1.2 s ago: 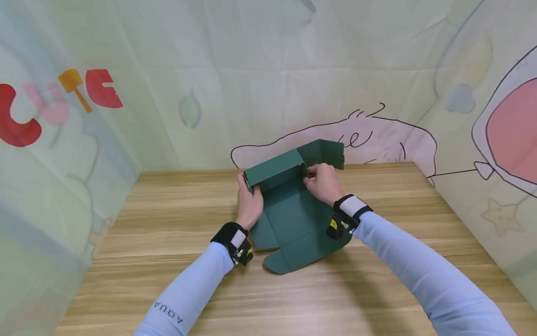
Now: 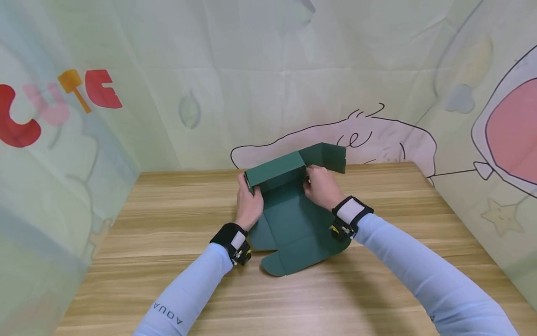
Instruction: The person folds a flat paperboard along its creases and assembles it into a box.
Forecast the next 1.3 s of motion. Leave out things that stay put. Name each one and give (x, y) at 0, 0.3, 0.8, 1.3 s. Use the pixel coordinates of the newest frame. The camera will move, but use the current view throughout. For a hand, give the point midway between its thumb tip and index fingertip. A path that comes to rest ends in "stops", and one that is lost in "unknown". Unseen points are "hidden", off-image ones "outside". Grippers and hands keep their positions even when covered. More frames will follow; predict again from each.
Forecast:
right hand: (310, 180) (309, 180) (313, 171) (341, 148)

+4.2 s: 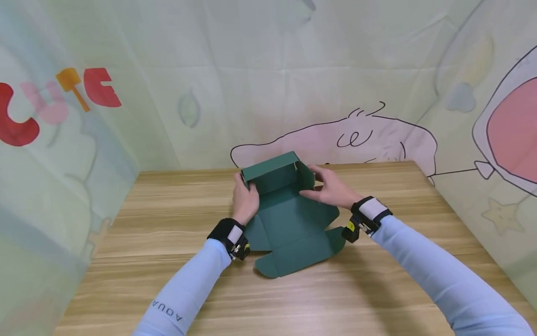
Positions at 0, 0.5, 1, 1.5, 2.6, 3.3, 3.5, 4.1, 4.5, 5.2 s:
dark green paperboard box: (288, 210) (288, 212) (292, 215) (294, 217) (295, 216) (297, 216) (296, 216) stops
left hand: (256, 176) (256, 176) (262, 178) (264, 179) (269, 179) (271, 178) (270, 177) stops
right hand: (307, 180) (309, 174) (304, 169) (302, 174) (311, 173) (316, 171) (314, 172) (313, 180) (316, 177) (312, 173)

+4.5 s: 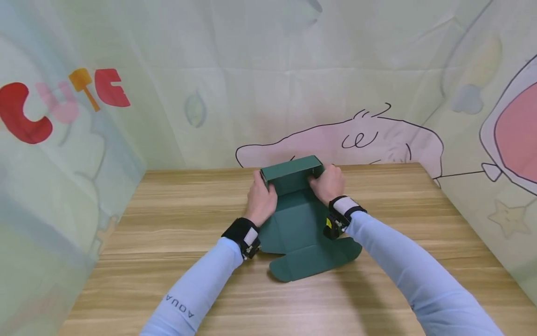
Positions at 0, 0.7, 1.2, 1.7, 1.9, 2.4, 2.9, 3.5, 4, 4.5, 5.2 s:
dark green paperboard box: (300, 215) (297, 217) (296, 217) (292, 220) (293, 220) (291, 223) (291, 225) (284, 224) (284, 224) (284, 226) (280, 222)
right hand: (321, 178) (316, 173) (314, 172) (312, 172) (312, 174) (312, 178) (312, 177) (303, 173) (294, 177) (294, 181) (300, 175)

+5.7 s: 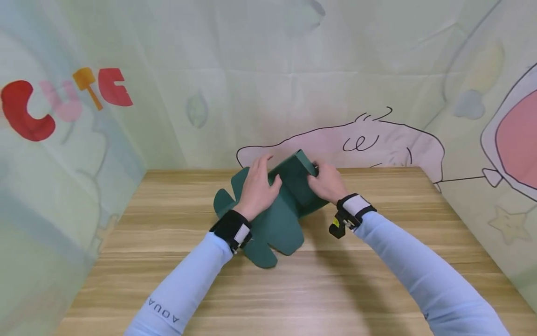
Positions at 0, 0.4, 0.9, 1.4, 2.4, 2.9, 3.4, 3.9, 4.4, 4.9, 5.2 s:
dark green paperboard box: (275, 207) (269, 193) (267, 179) (265, 174) (256, 163) (252, 160) (268, 180) (271, 178) (275, 181) (285, 176) (289, 181)
left hand: (281, 166) (287, 175) (299, 198) (300, 204) (278, 193) (259, 190) (260, 190) (258, 195) (259, 200) (270, 197) (271, 198)
right hand: (315, 170) (321, 171) (322, 170) (320, 170) (305, 177) (316, 166) (304, 179) (304, 186) (306, 194) (316, 194) (316, 200)

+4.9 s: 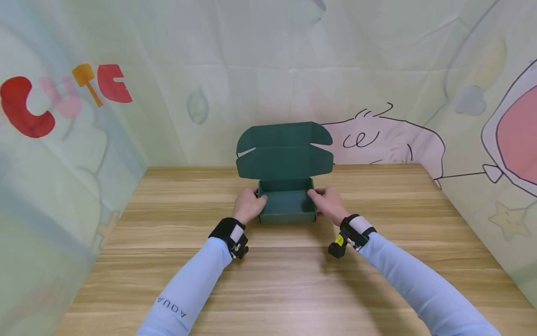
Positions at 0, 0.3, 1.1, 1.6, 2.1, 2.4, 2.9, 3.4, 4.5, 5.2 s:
dark green paperboard box: (285, 173) (289, 177) (289, 185) stops
left hand: (270, 194) (271, 194) (272, 202) (271, 200) (269, 192) (270, 192) (271, 192) (271, 194) (261, 180) (259, 166)
right hand: (316, 191) (316, 197) (317, 209) (318, 202) (319, 190) (318, 191) (317, 193) (317, 194) (326, 182) (330, 165)

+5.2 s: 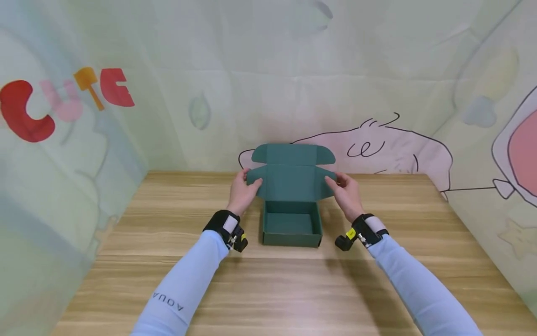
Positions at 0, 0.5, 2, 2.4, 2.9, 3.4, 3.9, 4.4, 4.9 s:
dark green paperboard box: (291, 194) (292, 194) (294, 193) (293, 191) (293, 191) (294, 196) (294, 203) (293, 208) (293, 212)
left hand: (261, 174) (263, 176) (275, 172) (275, 172) (275, 173) (275, 179) (275, 186) (276, 192) (277, 198)
right hand: (334, 174) (333, 177) (327, 175) (326, 172) (325, 174) (326, 180) (325, 188) (325, 197) (325, 201)

